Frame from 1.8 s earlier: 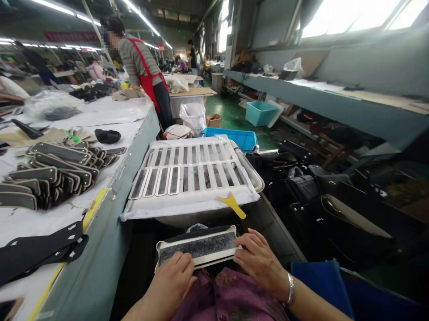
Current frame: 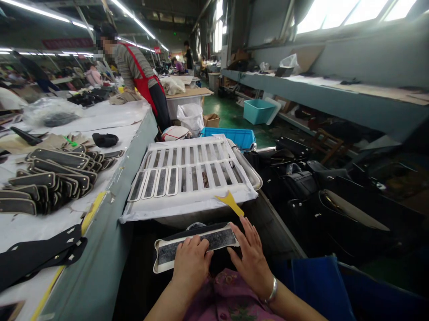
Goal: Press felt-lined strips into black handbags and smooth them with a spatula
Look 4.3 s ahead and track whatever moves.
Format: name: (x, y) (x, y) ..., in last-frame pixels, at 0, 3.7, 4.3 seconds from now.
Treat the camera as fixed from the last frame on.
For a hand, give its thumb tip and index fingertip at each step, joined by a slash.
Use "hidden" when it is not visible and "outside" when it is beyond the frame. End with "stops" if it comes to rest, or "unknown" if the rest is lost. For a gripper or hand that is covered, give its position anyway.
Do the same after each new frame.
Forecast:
black handbag with felt-lined strip: (198, 245) (206, 247) (187, 243)
left hand: (209, 250)/(206, 253) (142, 257)/(144, 259) (162, 268)/(167, 265)
right hand: (235, 245)/(230, 224) (237, 213)/(237, 219) (192, 255)/(191, 257)

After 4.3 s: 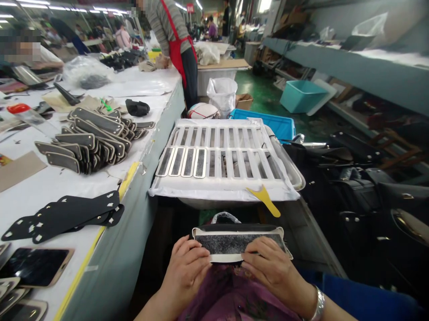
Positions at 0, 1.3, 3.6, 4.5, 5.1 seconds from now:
black handbag with felt-lined strip: (236, 243) (238, 247) (244, 243) (262, 240) (262, 243)
yellow spatula: (265, 200) (265, 200) (323, 239) (295, 231) (297, 235)
left hand: (206, 263)/(213, 262) (208, 257)/(211, 262) (269, 267)/(262, 226) (273, 212)/(274, 231) (276, 226)/(275, 231)
right hand: (246, 261)/(242, 261) (236, 270)/(224, 252) (319, 226)/(319, 249) (279, 215)/(285, 224) (278, 219)/(284, 228)

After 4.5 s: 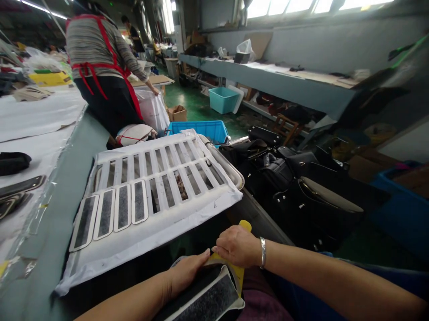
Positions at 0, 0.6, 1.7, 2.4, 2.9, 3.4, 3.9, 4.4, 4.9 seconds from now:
black handbag with felt-lined strip: (204, 296) (206, 300) (204, 307) (200, 318) outside outside outside outside outside
yellow spatula: (235, 257) (237, 262) (245, 274) (262, 284) outside (269, 308) (266, 307) (249, 306) outside
left hand: (209, 247)/(219, 266) (213, 268)/(221, 262) (225, 271)/(235, 268) (235, 279)/(232, 269) outside/(220, 261) (229, 306)/(227, 254) (220, 305)/(230, 255) outside/(228, 264) outside/(211, 276)
right hand: (214, 249)/(226, 251) (214, 256)/(225, 257) (221, 261)/(232, 266) (236, 268)/(252, 277) (285, 310)/(273, 309) (268, 318)/(259, 299) (255, 310)/(256, 301) (240, 306)/(241, 298) (252, 320)/(250, 307)

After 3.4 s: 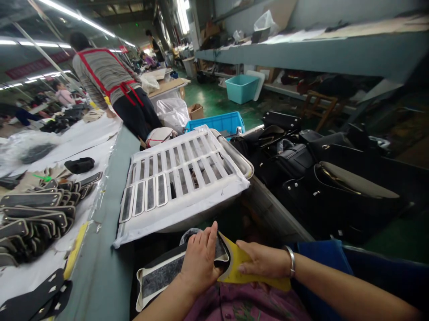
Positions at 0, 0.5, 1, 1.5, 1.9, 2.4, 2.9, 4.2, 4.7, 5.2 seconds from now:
black handbag with felt-lined strip: (178, 270) (175, 269) (169, 269) (169, 272) (168, 277) (171, 274) (170, 273) (166, 272) (176, 264) hidden
yellow spatula: (245, 266) (240, 264) (230, 264) (235, 275) (240, 228) (230, 222) (222, 215) (161, 248) (137, 259) (142, 262)
left hand: (216, 263)/(215, 224) (210, 262)/(218, 226) (209, 282)/(216, 232) (200, 295)/(202, 240) (214, 276)/(205, 237) (216, 270)/(211, 236) (213, 268)/(210, 236) (109, 286)/(138, 264) (120, 292)/(152, 270) unknown
right hand: (240, 271)/(239, 261) (231, 264)/(234, 260) (221, 262)/(226, 259) (221, 265)/(227, 262) (226, 223)/(227, 220) (217, 219)/(219, 218) (209, 211)/(210, 211) (150, 247)/(163, 240) (117, 274)/(136, 258) (122, 277)/(140, 261)

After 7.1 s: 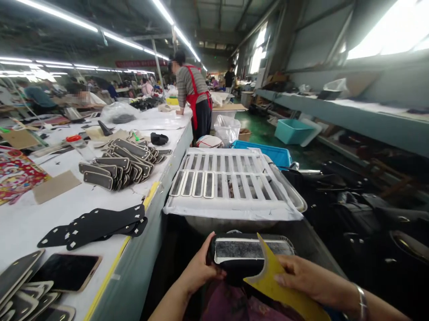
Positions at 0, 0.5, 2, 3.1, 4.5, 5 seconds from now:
black handbag with felt-lined strip: (249, 254) (255, 257) (259, 247) (260, 256) (250, 256) (248, 258)
yellow spatula: (276, 280) (231, 294) (234, 271) (248, 286) (216, 222) (215, 226)
left hand: (223, 277)/(211, 236) (201, 248)/(215, 236) (220, 231)/(221, 234) (205, 246)/(213, 240) (208, 258)/(210, 238) (207, 268)/(208, 239)
right hand: (274, 275)/(263, 275) (229, 279)/(227, 283) (230, 258)/(221, 277) (236, 282)/(233, 298) (207, 218)/(206, 217) (203, 225)/(201, 225)

